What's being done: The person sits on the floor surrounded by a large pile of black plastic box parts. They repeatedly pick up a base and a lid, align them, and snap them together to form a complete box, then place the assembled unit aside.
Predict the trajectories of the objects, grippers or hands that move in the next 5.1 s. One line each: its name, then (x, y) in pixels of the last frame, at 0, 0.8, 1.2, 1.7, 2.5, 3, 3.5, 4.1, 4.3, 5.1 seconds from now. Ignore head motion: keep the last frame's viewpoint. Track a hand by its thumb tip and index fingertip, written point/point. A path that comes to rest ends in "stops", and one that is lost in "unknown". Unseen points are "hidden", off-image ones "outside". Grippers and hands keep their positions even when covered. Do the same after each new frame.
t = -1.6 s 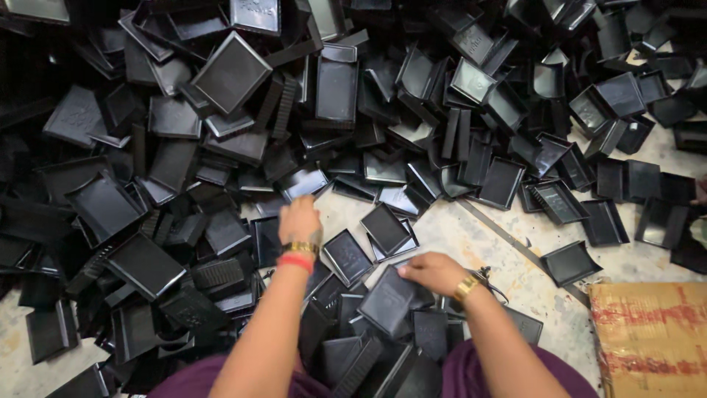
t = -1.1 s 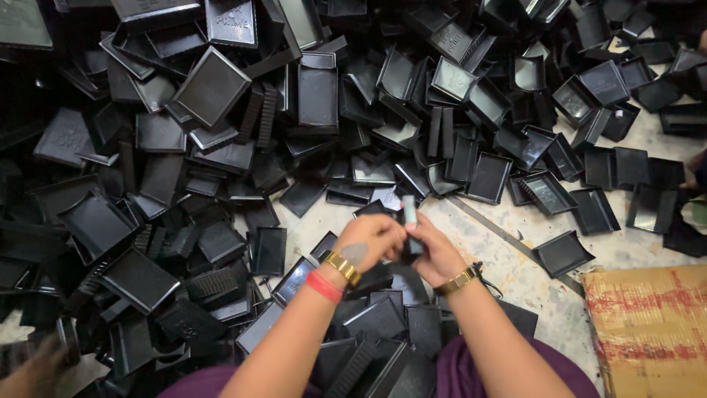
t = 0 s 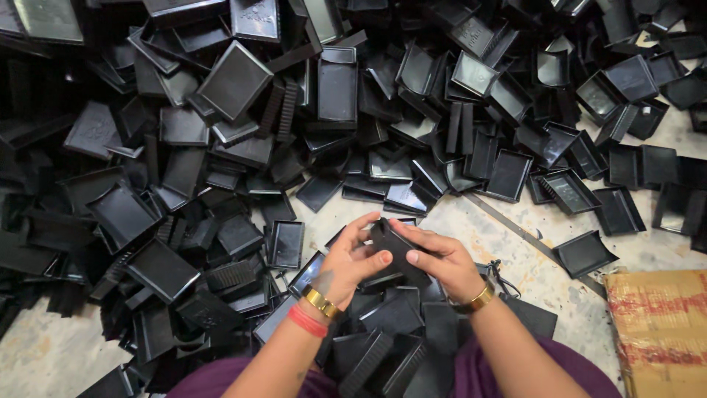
glossy black box half: (381, 245) (378, 268) stops
black ribbed box base: (286, 244) (286, 244) (298, 226) (297, 206) (368, 223) (382, 220) (342, 286) stops
black box lid: hidden hidden (465, 174) (468, 224) (400, 212) (398, 214) hidden hidden hidden hidden
black box lid: hidden hidden (282, 207) (282, 207) (282, 207) (282, 207) (282, 207) (310, 208) (305, 212) (366, 219)
black ribbed box base: hidden (395, 231) (395, 231) (395, 231) (395, 231) (395, 231) (395, 231) (410, 220) (393, 225) (383, 213)
left hand: (385, 257)/(375, 213) (353, 247)/(347, 242) (302, 229)/(293, 221) (323, 213)/(317, 207) (389, 225)/(367, 186) (388, 213)/(373, 193) (306, 229)/(303, 230) (323, 215)/(298, 199) (313, 213)/(305, 200) (371, 217)/(367, 197)
right hand: (410, 257)/(397, 227) (453, 213)/(450, 214) (470, 182)/(468, 169) (477, 202)/(477, 196) (415, 221)/(408, 208) (403, 238)/(400, 208) (424, 262)/(418, 257) (439, 214)/(448, 197) (414, 236)/(418, 200) (413, 210)/(414, 191)

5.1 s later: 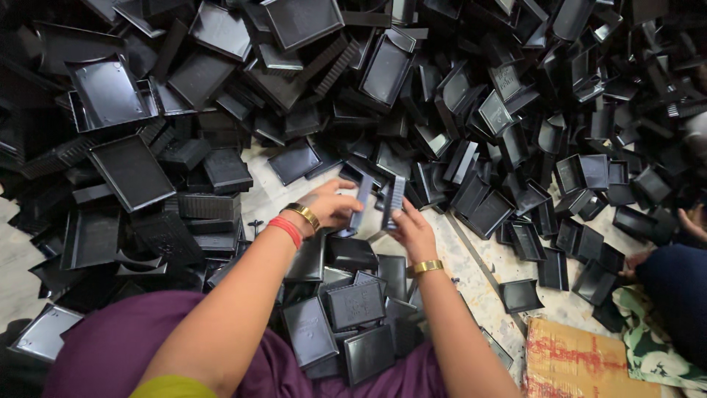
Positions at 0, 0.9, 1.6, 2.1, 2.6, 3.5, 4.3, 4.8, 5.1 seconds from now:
black ribbed box base: (393, 202) (353, 236) stops
black box lid: (294, 161) (294, 161) (305, 150) (290, 173) (339, 156) (325, 228) stops
black embossed box lid: hidden hidden (425, 193) (450, 248) (439, 230) (439, 230) (440, 227) (448, 236) (448, 236)
black ribbed box base: hidden hidden hidden hidden hidden hidden (277, 122) (321, 155) (334, 167)
left hand: (360, 206)/(357, 186) (364, 199)/(356, 195) (312, 157)/(303, 161) (297, 182)/(283, 161) (346, 174)/(324, 148) (392, 224)/(373, 225) (288, 134)/(270, 112) (308, 129)/(319, 134) (332, 159)/(318, 134)
right hand: (394, 214)/(398, 197) (407, 225)/(404, 224) (415, 223)/(423, 218) (455, 225)/(470, 212) (449, 218)/(480, 207) (415, 234)/(401, 229) (427, 235)/(452, 217) (395, 222)/(409, 218) (389, 224)/(410, 206)

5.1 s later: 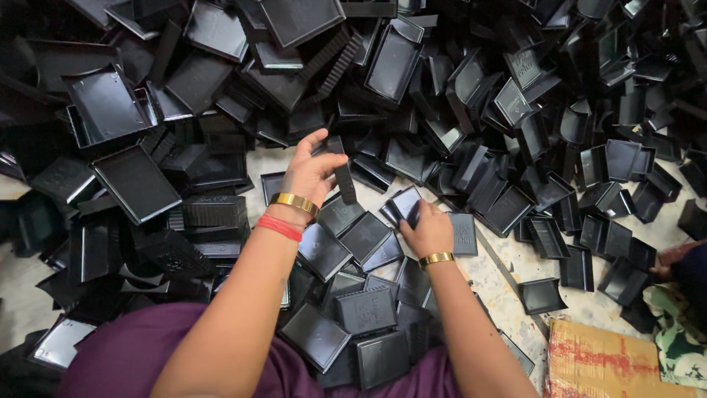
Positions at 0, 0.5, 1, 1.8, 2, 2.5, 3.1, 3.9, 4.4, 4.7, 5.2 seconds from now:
black ribbed box base: (340, 168) (382, 203) (388, 202) (360, 181) stops
black box lid: (407, 205) (396, 204) (382, 209) hidden hidden hidden hidden hidden hidden hidden hidden
black ribbed box base: (274, 187) (274, 187) (274, 187) (299, 173) (295, 183) (290, 169) (392, 193) (379, 197) (396, 205) stops
black box lid: hidden hidden hidden (413, 212) (410, 214) (402, 196) (401, 197) (413, 197) (408, 200) (409, 200) (404, 203)
left hand: (339, 158)/(324, 132) (377, 196)/(379, 160) (383, 181)/(375, 177) (298, 179)/(293, 178) (280, 170)/(269, 166) (306, 184)/(280, 147) (394, 216)/(387, 155) (384, 203)/(387, 157) (389, 214)/(398, 157) (392, 217)/(400, 155) (396, 207)/(392, 167)
right hand: (400, 222)/(422, 202) (405, 213)/(401, 192) (382, 222)/(391, 200) (424, 217)/(423, 217) (427, 221)/(437, 214) (414, 214)/(414, 203) (403, 222)/(407, 192) (405, 215)/(421, 191) (415, 216)/(412, 193) (416, 215)/(414, 190) (408, 222)/(409, 192)

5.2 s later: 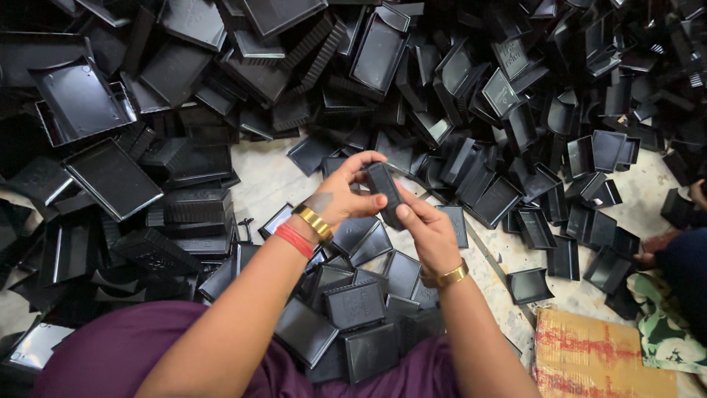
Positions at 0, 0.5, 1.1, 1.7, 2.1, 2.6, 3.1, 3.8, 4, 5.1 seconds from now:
black ribbed box base: (383, 195) (360, 270) (360, 270) (360, 270) (360, 270) (360, 270) hidden hidden hidden hidden
black box lid: hidden hidden hidden (433, 192) (411, 221) (409, 190) (398, 192) (396, 200) (395, 196) (377, 276)
black ribbed box base: hidden hidden hidden hidden hidden (390, 182) (375, 192) (386, 202) (385, 199) (366, 283)
left hand: (384, 200)/(380, 160) (378, 210)/(361, 203) (290, 188)/(305, 167) (349, 184)/(345, 165) (401, 153)/(401, 145) (392, 179)/(371, 155) (377, 198)/(368, 167) (380, 197)/(379, 164) (380, 200)/(382, 163) (361, 277)/(363, 224)
right hand: (396, 215)/(397, 185) (419, 200)/(417, 191) (422, 210)/(427, 195) (444, 186)/(445, 182) (410, 225)/(429, 207) (418, 199)/(414, 188) (411, 200)/(405, 185) (409, 209)/(401, 192) (414, 203)/(405, 187) (395, 286)/(383, 254)

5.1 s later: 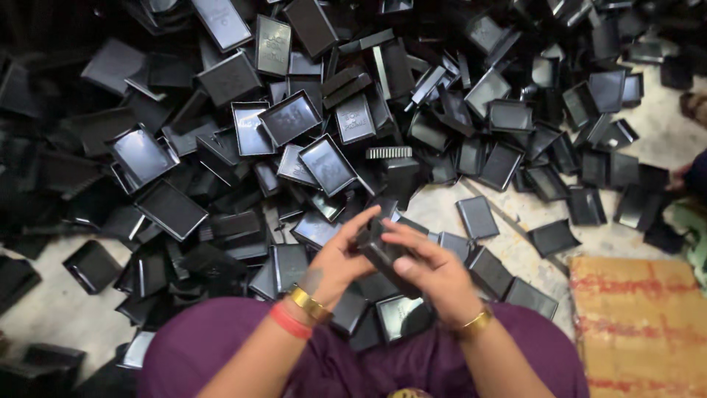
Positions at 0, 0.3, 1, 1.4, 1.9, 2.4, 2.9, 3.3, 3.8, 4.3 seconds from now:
black box lid: (392, 249) (391, 233) hidden hidden hidden hidden hidden hidden hidden hidden
black ribbed box base: (381, 254) (377, 226) (382, 228) (373, 228) (373, 331) (373, 331) hidden hidden hidden hidden
black embossed box lid: (327, 165) (327, 165) (327, 165) (327, 165) (326, 167) (377, 217) (360, 188) (359, 217) (380, 219) (380, 214)
black ribbed box base: hidden hidden hidden hidden hidden (408, 215) (402, 191) (386, 215) (394, 218) (394, 212)
left hand: (377, 251)/(373, 207) (371, 233)/(367, 199) (374, 257)/(369, 206) (354, 226)/(355, 226) (322, 201)/(323, 185) (372, 208)/(367, 206) (359, 200)/(339, 174) (374, 223)/(366, 197) (395, 236)/(368, 208) (392, 217)/(371, 202)
right hand: (408, 253)/(395, 230) (390, 252)/(385, 219) (394, 242)/(383, 224) (386, 245)/(392, 211) (382, 260)/(376, 262) (392, 222)/(426, 184) (408, 201)/(400, 196) (386, 226)/(383, 205) (408, 232)/(403, 214) (401, 245)/(403, 209)

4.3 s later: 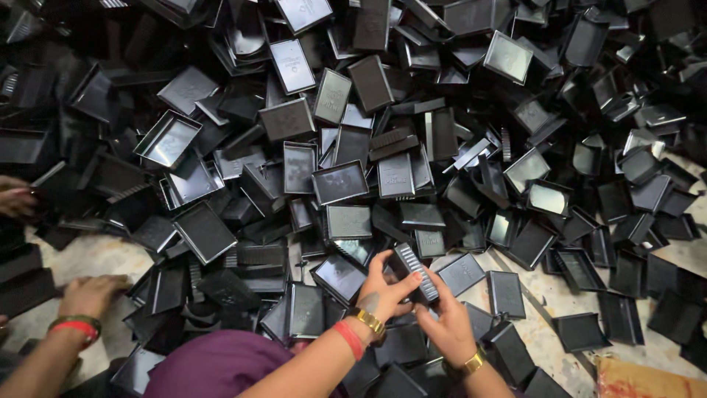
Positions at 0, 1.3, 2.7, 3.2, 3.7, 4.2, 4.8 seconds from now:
black box lid: hidden (351, 222) (373, 250) (396, 253) (403, 277) (415, 277) (416, 279)
black ribbed box base: hidden hidden (439, 272) (413, 269) (414, 269) stops
left hand: (415, 279)/(393, 257) (354, 246)/(333, 206) (379, 262)/(379, 253) (411, 278)/(392, 239) (398, 249)/(386, 244) (405, 269)/(394, 249) (406, 276)/(396, 254)
right hand: (418, 308)/(425, 271) (435, 270)/(426, 264) (428, 286)/(457, 261) (422, 290)/(421, 261) (418, 296)/(425, 267) (446, 277)/(439, 267) (445, 274)/(438, 265)

